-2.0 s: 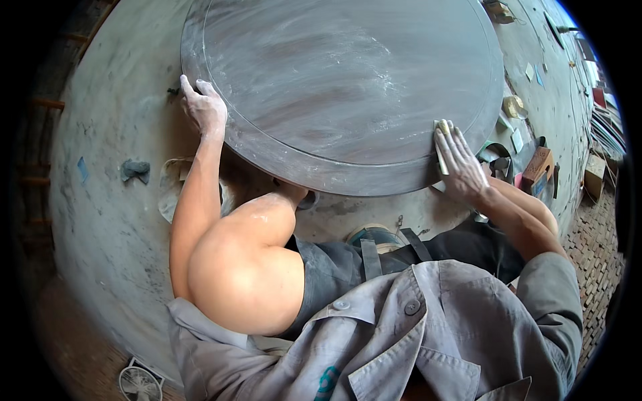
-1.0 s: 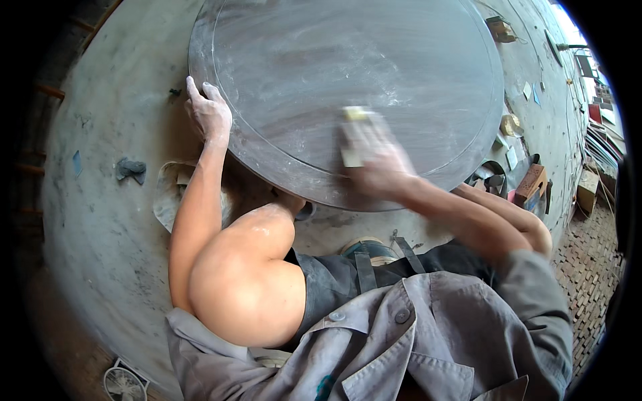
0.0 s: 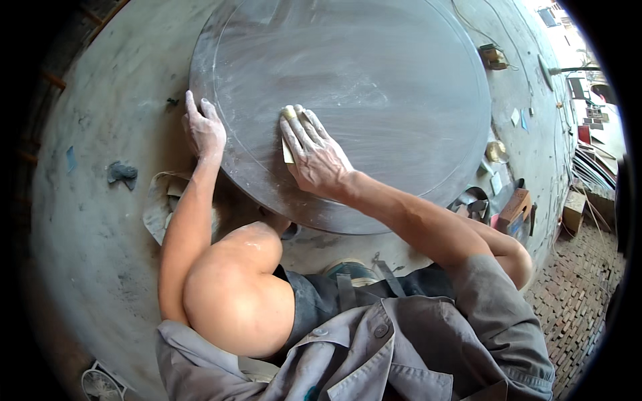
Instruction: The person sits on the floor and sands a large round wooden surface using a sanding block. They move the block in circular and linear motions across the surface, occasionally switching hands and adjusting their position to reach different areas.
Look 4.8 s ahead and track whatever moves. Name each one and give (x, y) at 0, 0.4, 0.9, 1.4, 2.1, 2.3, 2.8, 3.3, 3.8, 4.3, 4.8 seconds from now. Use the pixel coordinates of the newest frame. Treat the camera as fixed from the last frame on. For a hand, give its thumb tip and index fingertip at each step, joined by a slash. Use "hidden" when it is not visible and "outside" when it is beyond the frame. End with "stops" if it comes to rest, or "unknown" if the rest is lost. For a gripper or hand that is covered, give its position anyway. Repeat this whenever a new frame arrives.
pale sandpaper sanding block: (289, 134) (307, 117) (281, 101) (283, 76) (402, 47) (240, 50) (229, 52) (301, 35) (346, 41) (349, 56) (416, 74)
left hand: (203, 98)/(185, 90) (200, 102)/(184, 94) (202, 100)/(186, 90) (205, 99)/(193, 106) (206, 100)/(197, 110) (205, 106)/(196, 114) (203, 107)/(200, 110) (203, 107)/(197, 113) (202, 106)/(192, 113) (201, 104)/(192, 112) (199, 102)/(189, 109)
right hand: (303, 156)/(290, 121) (310, 140)/(306, 106) (282, 123)/(277, 87) (292, 98)/(279, 66) (396, 60)/(390, 39) (248, 67)/(237, 43) (242, 71)/(226, 51) (312, 55)/(292, 30) (339, 62)/(329, 33) (335, 77)/(326, 51) (401, 85)/(402, 58)

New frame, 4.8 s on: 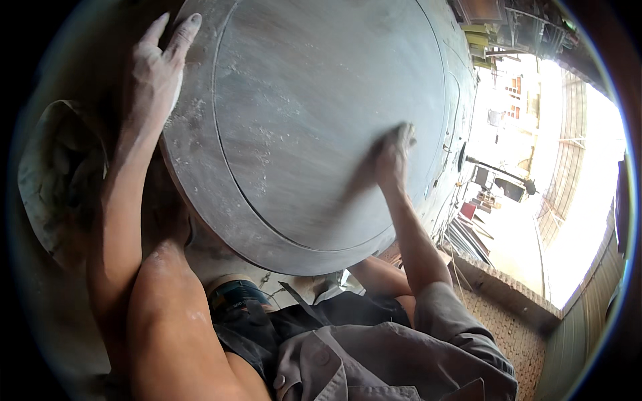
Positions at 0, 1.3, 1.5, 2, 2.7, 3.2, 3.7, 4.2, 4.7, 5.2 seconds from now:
pale sandpaper sanding block: (403, 137) (421, 132) (358, 61) (409, 115) (411, 123) (399, 108) (398, 111) (334, 51) (375, 100) (398, 131)
left hand: (196, 17)/(162, 19) (184, 22)/(150, 28) (189, 22)/(152, 26) (189, 19)/(156, 24) (183, 25)/(151, 30) unknown
right hand: (384, 138)/(400, 116) (411, 126)/(420, 111) (350, 99)/(361, 62) (400, 129)/(408, 106) (407, 133)/(412, 111) (396, 127)/(400, 103) (394, 125)/(399, 101) (319, 83)/(325, 55) (366, 124)/(375, 91) (385, 146)/(396, 120)

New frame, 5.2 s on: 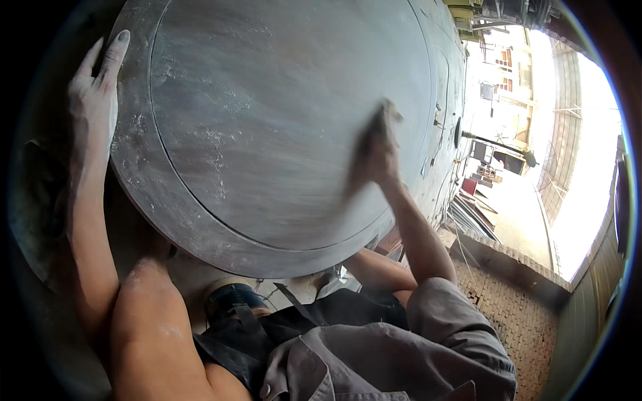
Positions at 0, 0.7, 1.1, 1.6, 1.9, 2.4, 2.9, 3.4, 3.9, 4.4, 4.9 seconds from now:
pale sandpaper sanding block: (387, 117) (339, 131) (343, 141) (355, 148) (289, 129) (289, 126) (271, 169) (295, 220) (390, 268) (276, 204) (267, 212)
left hand: (127, 33)/(103, 39) (127, 37)/(106, 35) (135, 28)/(107, 31) (133, 34)/(110, 36) (126, 28)/(104, 33) (139, 26)/(129, 31) (140, 28)/(120, 35) (148, 79)/(155, 40) (367, 292)/(383, 265) (279, 215)/(290, 185) (282, 224)/(278, 197)
right hand: (374, 134)/(384, 106) (323, 157)/(339, 115) (327, 167)/(341, 127) (346, 172)/(356, 141) (277, 150)/(292, 113) (286, 161)/(287, 127) (275, 195)/(266, 155) (299, 240)/(290, 213) (375, 294)/(374, 283) (402, 159)/(412, 152) (406, 153)/(415, 150)

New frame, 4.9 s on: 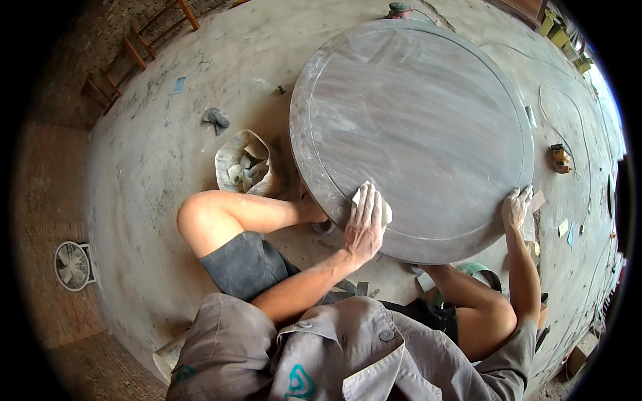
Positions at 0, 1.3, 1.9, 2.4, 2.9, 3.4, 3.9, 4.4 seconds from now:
pale sandpaper sanding block: (371, 206) (342, 193) (326, 156) (327, 145) (352, 152) (301, 124) (364, 135) (335, 113)
left hand: (385, 222)/(378, 193) (359, 203)/(346, 179) (343, 162)/(329, 141) (345, 149)/(329, 132) (368, 162)/(355, 140) (316, 125)/(300, 110) (374, 142)/(359, 121) (347, 115)/(340, 105)

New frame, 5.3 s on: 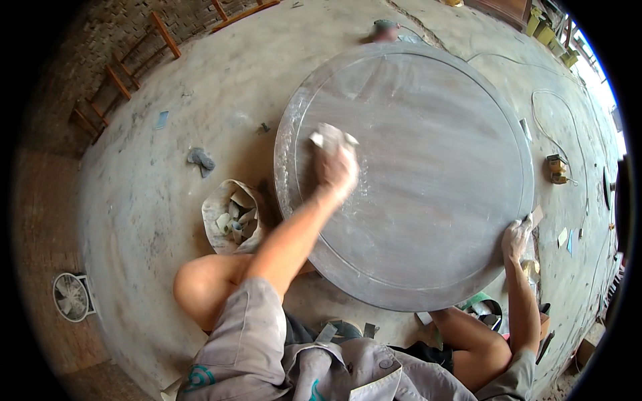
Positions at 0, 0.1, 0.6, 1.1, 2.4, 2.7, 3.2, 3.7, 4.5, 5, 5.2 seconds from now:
pale sandpaper sanding block: (333, 140) (360, 146) (310, 119) (356, 127) (315, 104) (309, 106) (346, 112) (410, 120) (394, 123) (417, 130) (347, 121)
left hand: (348, 142)/(335, 127) (371, 154)/(360, 137) (329, 117)/(316, 106) (371, 131)/(359, 118) (331, 101)/(315, 95) (322, 103)/(312, 93) (362, 117)/(350, 102) (420, 133)/(416, 113) (401, 134)/(401, 116) (422, 144)/(422, 125) (358, 131)/(359, 114)

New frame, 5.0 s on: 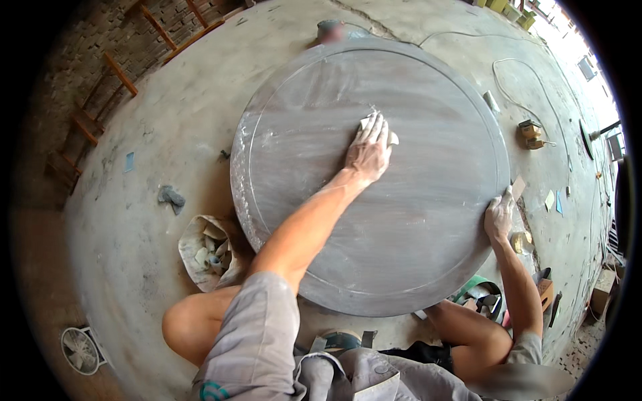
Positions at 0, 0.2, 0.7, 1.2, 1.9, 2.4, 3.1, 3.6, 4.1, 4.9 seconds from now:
pale sandpaper sanding block: (378, 131) (306, 136) (343, 126) (371, 125) (328, 131) (317, 133) (366, 144) (304, 173) (265, 203) (293, 206)
left hand: (386, 144)/(383, 125) (318, 144)/(316, 126) (354, 134)/(355, 119) (384, 135)/(380, 119) (342, 139)/(341, 124) (334, 138)/(331, 122) (376, 161)/(375, 140) (314, 180)/(317, 161) (276, 207)/(273, 188) (313, 209)/(316, 190)

